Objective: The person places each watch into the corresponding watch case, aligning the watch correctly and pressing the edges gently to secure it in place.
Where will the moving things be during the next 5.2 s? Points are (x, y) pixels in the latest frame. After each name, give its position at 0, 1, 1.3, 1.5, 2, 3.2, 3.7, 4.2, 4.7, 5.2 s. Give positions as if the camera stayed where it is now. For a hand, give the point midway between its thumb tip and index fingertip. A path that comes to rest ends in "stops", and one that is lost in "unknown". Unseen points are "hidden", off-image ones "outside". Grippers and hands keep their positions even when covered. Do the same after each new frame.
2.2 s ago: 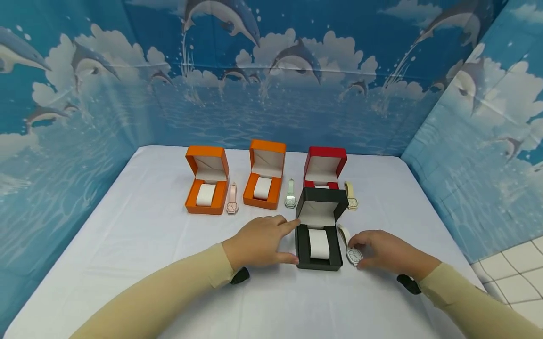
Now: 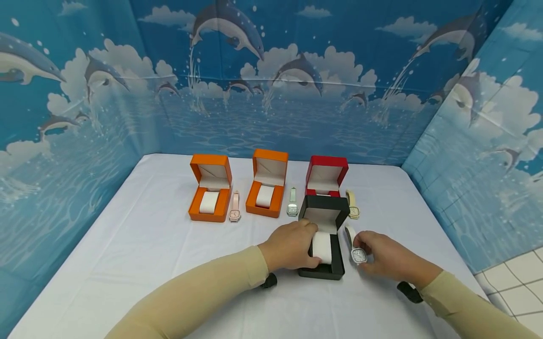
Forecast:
white wristwatch: (358, 254) (360, 243) (362, 236) (365, 231) (367, 219) (350, 204) (337, 204) (328, 204) (324, 202) (322, 206)
white watch cushion: (322, 247) (322, 240) (324, 239) (326, 237) (316, 214) (301, 194) (302, 194) (302, 194) (305, 192) (306, 194)
left hand: (326, 246) (326, 241) (329, 240) (331, 237) (322, 215) (306, 194) (307, 192) (306, 192) (310, 190) (312, 192)
right hand: (363, 259) (366, 247) (367, 241) (370, 236) (375, 223) (357, 207) (345, 207) (335, 206) (330, 203) (328, 199)

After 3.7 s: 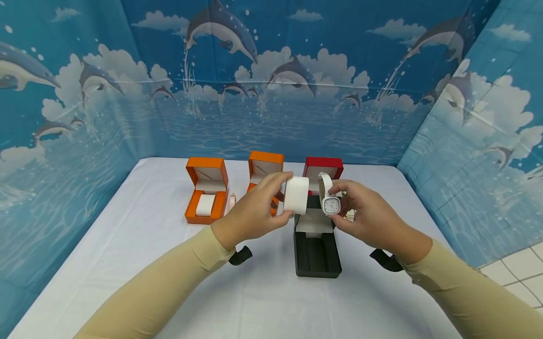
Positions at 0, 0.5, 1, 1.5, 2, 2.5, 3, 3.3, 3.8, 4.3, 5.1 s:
white wristwatch: (331, 204) (322, 204) (318, 203) (315, 207) (313, 212) (314, 212) (311, 208) stops
right hand: (338, 207) (328, 206) (324, 204) (322, 200) stops

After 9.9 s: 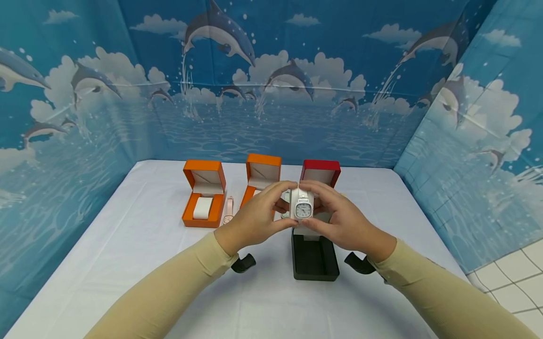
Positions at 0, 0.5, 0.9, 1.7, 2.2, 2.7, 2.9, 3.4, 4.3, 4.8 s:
white wristwatch: (303, 209) (305, 209) (307, 210) (306, 206) (307, 208) (309, 215) (313, 221) (319, 236) (319, 246) (319, 246)
white watch cushion: (301, 204) (303, 204) (304, 205) (303, 204) (304, 207) (307, 215) (310, 222) (317, 239) (316, 248) (316, 249)
left hand: (306, 205) (309, 205) (310, 206) (309, 204) (310, 206) (312, 214) (313, 222) (319, 239) (319, 250) (319, 250)
right hand: (308, 203) (311, 202) (311, 204) (313, 204) (315, 206) (322, 215) (324, 221) (329, 240) (327, 250) (328, 250)

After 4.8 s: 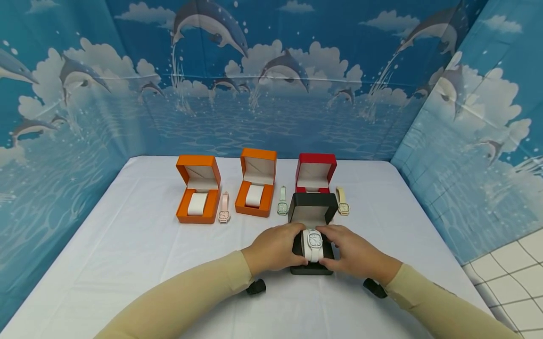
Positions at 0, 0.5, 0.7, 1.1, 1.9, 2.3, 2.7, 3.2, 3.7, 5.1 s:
left hand: (315, 246) (314, 245) (315, 246) (315, 246) (315, 247) (316, 248) (316, 248) (316, 248) (315, 247) (302, 193)
right hand: (325, 246) (324, 245) (324, 246) (324, 245) (325, 247) (325, 249) (325, 248) (325, 248) (325, 248) (350, 190)

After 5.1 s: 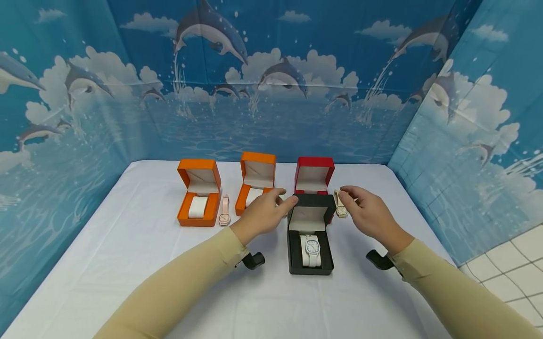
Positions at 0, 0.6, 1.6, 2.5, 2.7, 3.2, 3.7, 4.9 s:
left hand: (301, 195) (307, 198) (307, 202) (308, 203) (307, 203) (308, 205) (308, 207) (310, 216)
right hand: (347, 192) (335, 195) (335, 199) (334, 201) (334, 201) (334, 203) (334, 207) (335, 215)

